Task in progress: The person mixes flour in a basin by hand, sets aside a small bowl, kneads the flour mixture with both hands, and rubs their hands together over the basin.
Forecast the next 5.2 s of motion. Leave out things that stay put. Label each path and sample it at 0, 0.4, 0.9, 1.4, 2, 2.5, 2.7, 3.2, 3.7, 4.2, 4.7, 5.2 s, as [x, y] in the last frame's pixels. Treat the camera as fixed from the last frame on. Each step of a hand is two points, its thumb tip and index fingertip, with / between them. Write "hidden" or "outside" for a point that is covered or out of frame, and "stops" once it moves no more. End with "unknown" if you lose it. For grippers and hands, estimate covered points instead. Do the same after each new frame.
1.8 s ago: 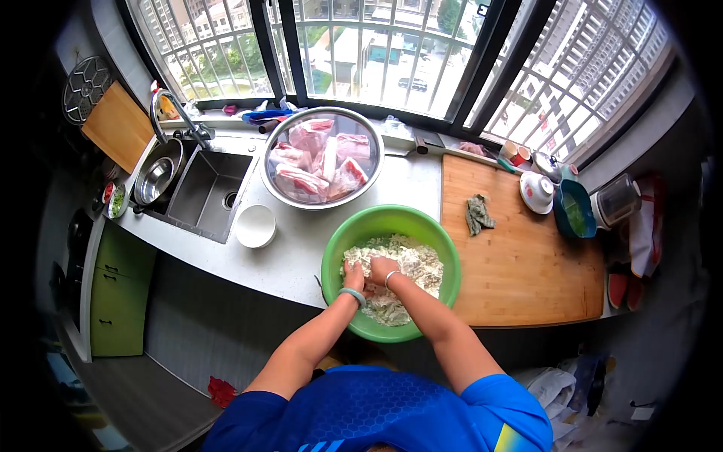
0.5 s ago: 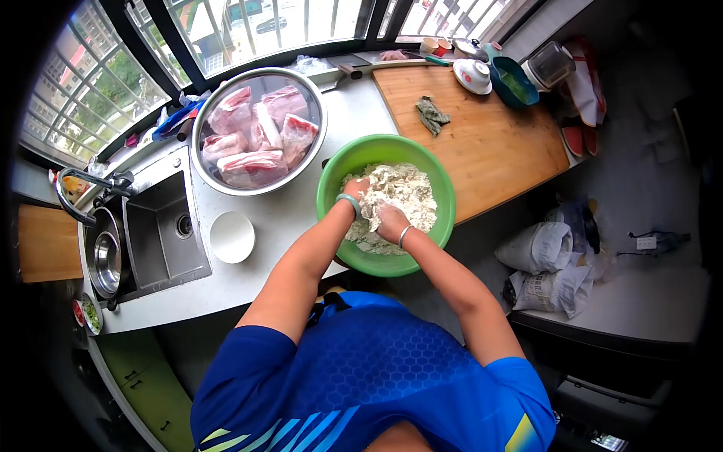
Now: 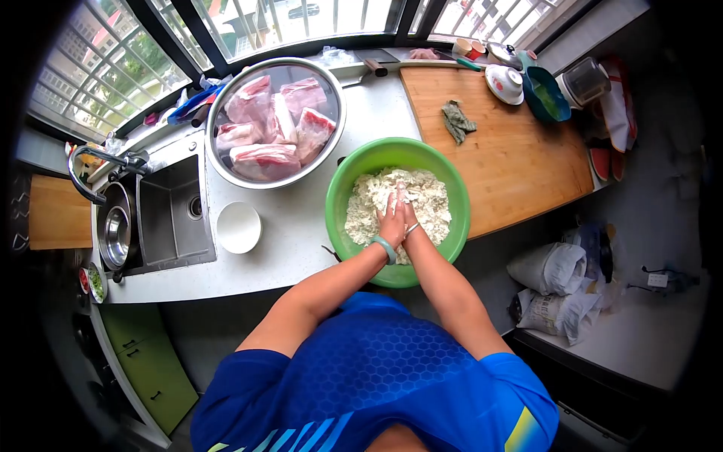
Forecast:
left hand: [400, 203]/[389, 194] [384, 182]/[385, 188] [396, 199]/[404, 208] [388, 186]/[387, 201] [400, 195]/[398, 197] [395, 190]/[408, 198] [408, 201]/[405, 202] [393, 188]/[400, 199] [405, 198]/[405, 207] [381, 180]/[389, 192] [378, 210]/[367, 213] [393, 199]/[388, 191]
right hand: [391, 187]/[377, 191] [408, 196]/[384, 192] [416, 185]/[394, 179] [412, 200]/[386, 194] [410, 193]/[380, 195] [391, 195]/[386, 198] [392, 192]/[392, 197] [394, 221]/[396, 218] [396, 222]/[394, 189] [384, 228]/[385, 209] [425, 219]/[445, 204] [395, 208]/[401, 204]

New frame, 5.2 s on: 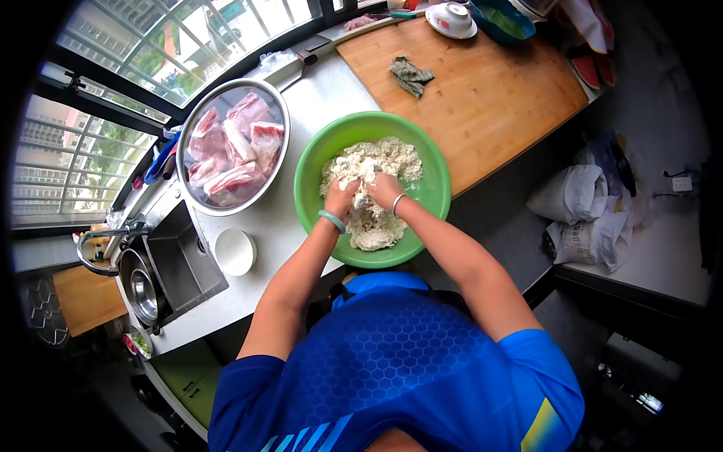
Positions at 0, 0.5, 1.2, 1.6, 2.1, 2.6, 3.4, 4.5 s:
left hand: [358, 179]/[354, 172] [347, 207]/[334, 195] [355, 179]/[347, 177] [348, 160]/[350, 161] [374, 179]/[364, 170] [349, 171]/[340, 156] [309, 191]/[340, 181] [345, 182]/[368, 182]
right hand: [366, 186]/[373, 180] [397, 193]/[406, 172] [373, 190]/[376, 178] [364, 194]/[364, 185] [373, 170]/[378, 166] [414, 173]/[408, 150] [357, 212]/[355, 206] [383, 197]/[376, 189]

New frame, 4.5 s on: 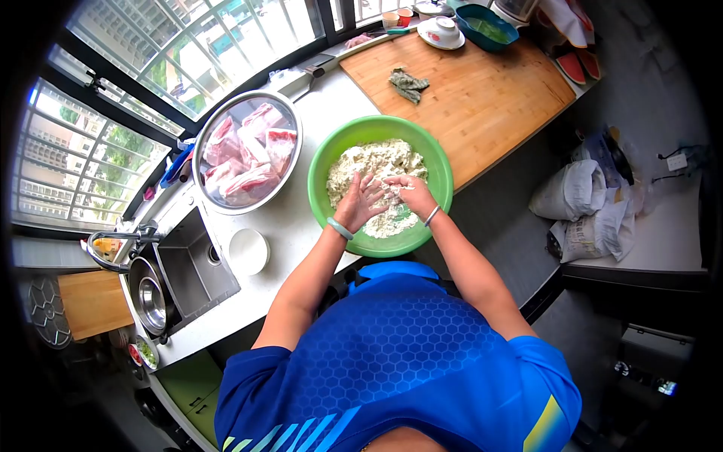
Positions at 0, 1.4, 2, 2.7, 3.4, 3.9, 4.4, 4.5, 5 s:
left hand: [356, 173]/[376, 176] [382, 175]/[382, 172] [374, 166]/[384, 169] [369, 164]/[377, 174] [382, 170]/[389, 166] [354, 156]/[368, 165] [377, 167]/[382, 164] [372, 164]/[381, 163] [377, 153]/[387, 154]
right hand: [391, 187]/[384, 181] [378, 192]/[370, 165] [384, 203]/[377, 174] [388, 210]/[375, 183] [400, 151]/[375, 149] [399, 162]/[373, 160] [409, 158]/[382, 151] [406, 160]/[379, 155] [397, 160]/[371, 159]

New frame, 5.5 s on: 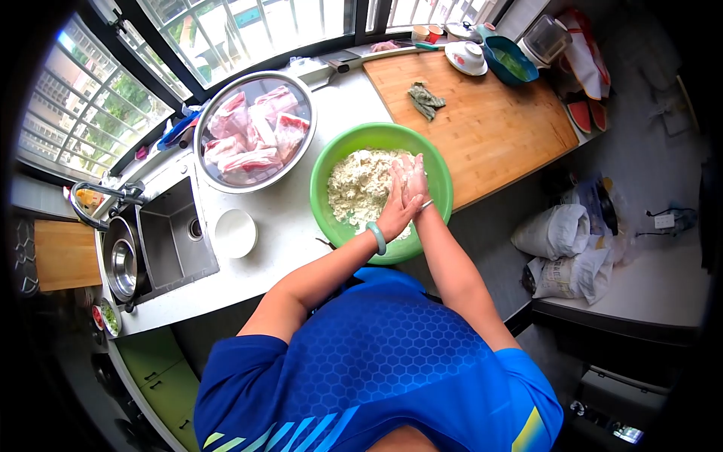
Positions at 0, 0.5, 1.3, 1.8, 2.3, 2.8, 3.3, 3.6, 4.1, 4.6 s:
left hand: [418, 196]/[396, 172] [430, 215]/[411, 170] [392, 169]/[398, 182] [371, 171]/[382, 176] [388, 180]/[395, 177] [390, 172]/[397, 167] [372, 174]/[379, 184] [361, 161]/[380, 163] [375, 176]/[372, 170] [394, 180]/[398, 192]
right hand: [421, 154]/[401, 156] [414, 157]/[387, 162] [375, 186]/[374, 186] [388, 189]/[385, 191] [386, 183]/[381, 183] [386, 172]/[384, 175] [379, 195]/[380, 186] [360, 205]/[368, 182] [386, 202]/[381, 179] [385, 215]/[376, 195]

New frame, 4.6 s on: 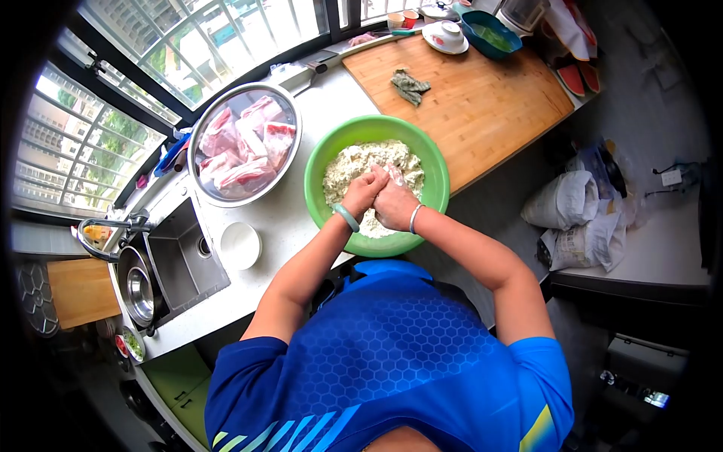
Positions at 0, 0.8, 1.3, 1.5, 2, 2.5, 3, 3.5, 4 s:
left hand: [384, 172]/[390, 183] [382, 179]/[380, 184] [355, 163]/[360, 171] [364, 166]/[371, 172] [398, 198]/[382, 195] [392, 186]/[398, 198] [365, 168]/[391, 177] [363, 178]/[375, 187] [371, 172]/[376, 169]
right hand: [379, 208]/[368, 189] [370, 209]/[360, 187] [378, 218]/[375, 214] [382, 216]/[383, 215] [362, 216]/[361, 206] [358, 228]/[357, 216] [362, 186]/[369, 188] [395, 167]/[384, 171] [387, 167]/[379, 156]

